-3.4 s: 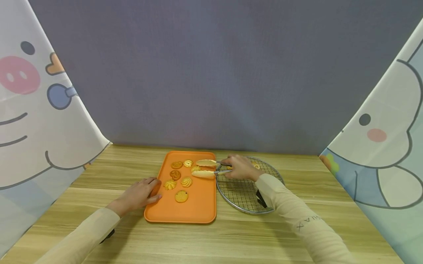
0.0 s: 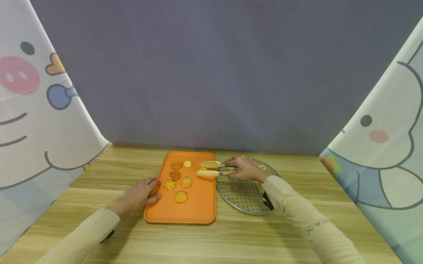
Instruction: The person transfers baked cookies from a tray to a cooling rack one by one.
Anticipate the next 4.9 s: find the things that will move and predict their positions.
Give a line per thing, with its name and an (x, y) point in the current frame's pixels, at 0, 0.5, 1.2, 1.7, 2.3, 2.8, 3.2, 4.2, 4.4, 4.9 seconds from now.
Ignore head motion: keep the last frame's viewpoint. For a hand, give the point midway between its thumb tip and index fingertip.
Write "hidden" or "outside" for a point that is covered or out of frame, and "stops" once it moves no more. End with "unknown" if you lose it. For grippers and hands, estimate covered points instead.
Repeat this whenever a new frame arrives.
metal tongs with cream tips: (221, 169) (222, 170) (222, 170) (228, 166) (242, 169) (249, 174) (250, 176) (247, 173) (243, 174) (230, 177)
golden star-shaped cookie: (202, 170) (203, 170) (202, 171) (208, 166) (221, 169) (227, 173) stops
right hand: (227, 172) (229, 173) (229, 172) (234, 169) (249, 172) (257, 178) (260, 179) (256, 177) (251, 178) (238, 180)

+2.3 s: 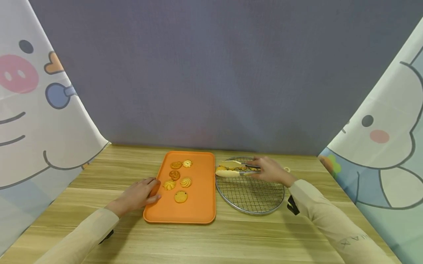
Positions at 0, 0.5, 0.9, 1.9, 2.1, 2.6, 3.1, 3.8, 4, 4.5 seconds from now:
metal tongs with cream tips: (242, 169) (249, 174) (251, 176) (247, 174) (243, 174) (230, 177) (217, 179) (210, 179) stops
golden star-shaped cookie: (221, 169) (227, 174) stops
right hand: (249, 172) (257, 178) (260, 179) (256, 177) (251, 178) (238, 180) (223, 181) (215, 180) stops

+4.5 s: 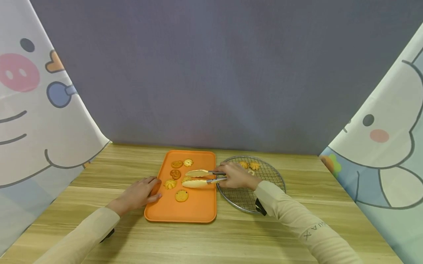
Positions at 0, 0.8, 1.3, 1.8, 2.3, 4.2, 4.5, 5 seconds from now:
metal tongs with cream tips: (210, 178) (210, 177) (216, 175) (229, 173) (244, 173) (266, 179) (266, 178) (256, 178)
golden swirl cookie: (186, 180) (187, 178) (193, 177) (206, 173) (221, 172) (243, 174) stops
right hand: (215, 180) (216, 180) (223, 178) (237, 176) (253, 176) (277, 183) (276, 182) (265, 183)

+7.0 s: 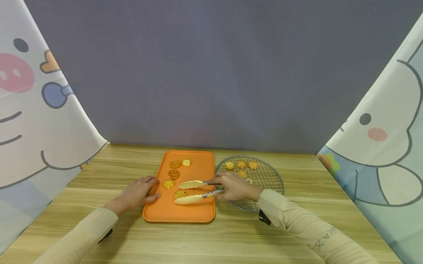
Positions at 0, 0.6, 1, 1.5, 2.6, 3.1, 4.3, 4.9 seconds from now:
metal tongs with cream tips: (204, 191) (204, 190) (204, 189) (212, 185) (245, 177) (260, 177) (277, 179) (277, 179)
flat round cookie with dark specks: (180, 194) (180, 194) (180, 193) (187, 187) (221, 175) (236, 172) (254, 173) (254, 173)
right hand: (210, 193) (210, 193) (211, 192) (218, 188) (254, 181) (271, 181) (289, 184) (289, 184)

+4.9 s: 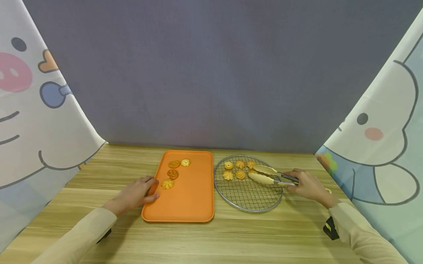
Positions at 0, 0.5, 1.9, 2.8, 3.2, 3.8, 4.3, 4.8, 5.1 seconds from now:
metal tongs with cream tips: (276, 178) (269, 176) (216, 180) (193, 181) stops
right hand: (288, 184) (280, 181) (223, 183) (199, 183) stops

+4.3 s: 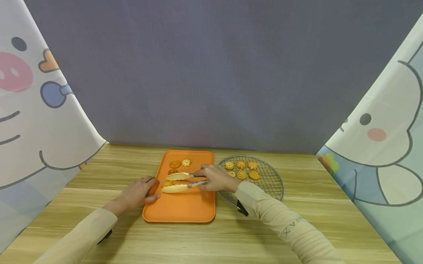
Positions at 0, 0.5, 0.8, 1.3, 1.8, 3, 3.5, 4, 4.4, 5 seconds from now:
metal tongs with cream tips: (190, 180) (190, 181) (192, 181) (204, 180) (226, 176) (256, 187) (256, 188) (255, 186) (244, 182) (224, 175)
yellow ridged rosette cookie: (167, 183) (168, 183) (170, 183) (181, 181) (203, 176) (230, 185) stops
right hand: (194, 183) (195, 184) (197, 184) (211, 182) (235, 178) (265, 189) (266, 191) (265, 190) (253, 185) (231, 179)

